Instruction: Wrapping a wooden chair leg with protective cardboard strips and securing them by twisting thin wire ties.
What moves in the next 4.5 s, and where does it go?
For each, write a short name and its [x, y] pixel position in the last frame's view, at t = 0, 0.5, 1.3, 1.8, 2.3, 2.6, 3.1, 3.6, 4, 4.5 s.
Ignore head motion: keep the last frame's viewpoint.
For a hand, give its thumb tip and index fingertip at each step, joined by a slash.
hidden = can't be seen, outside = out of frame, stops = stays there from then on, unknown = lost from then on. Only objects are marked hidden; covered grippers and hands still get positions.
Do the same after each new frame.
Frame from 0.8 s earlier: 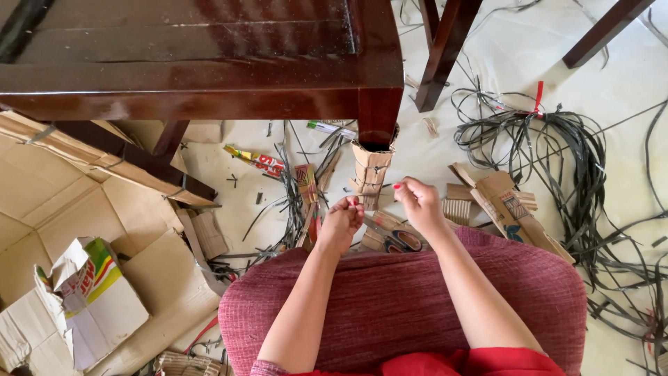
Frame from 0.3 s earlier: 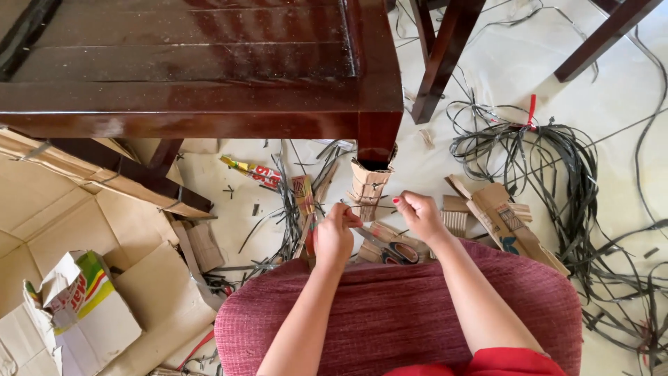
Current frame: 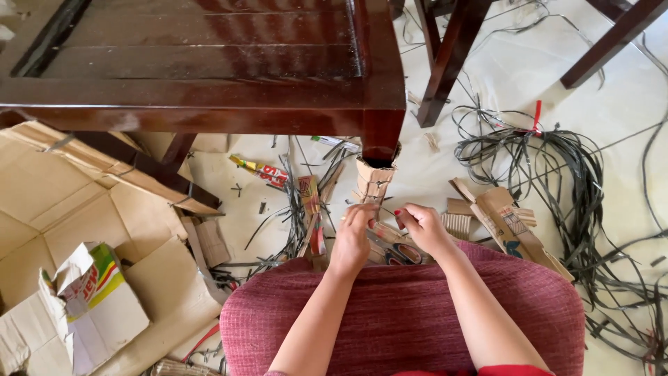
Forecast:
thin black tie strand: [383, 210] [380, 220] [377, 208] [375, 207] [372, 208] [373, 207] [376, 207] [372, 220] [374, 218] [373, 214]
left hand: [361, 222]/[372, 228] [373, 216]/[387, 212] [381, 219]/[386, 208] [376, 219]/[378, 212] [374, 215]/[374, 211] [377, 215]/[370, 213] [376, 215]/[374, 208] [374, 224]/[375, 221] [376, 222]/[375, 219] [366, 222]/[364, 217]
right hand: [398, 212]/[400, 230] [383, 226]/[382, 234] [383, 210]/[384, 210] [406, 205]/[402, 201] [377, 216]/[377, 215] [380, 219]/[376, 223] [384, 216]/[380, 220] [376, 222]/[374, 224] [377, 221]/[376, 227] [381, 216]/[379, 216]

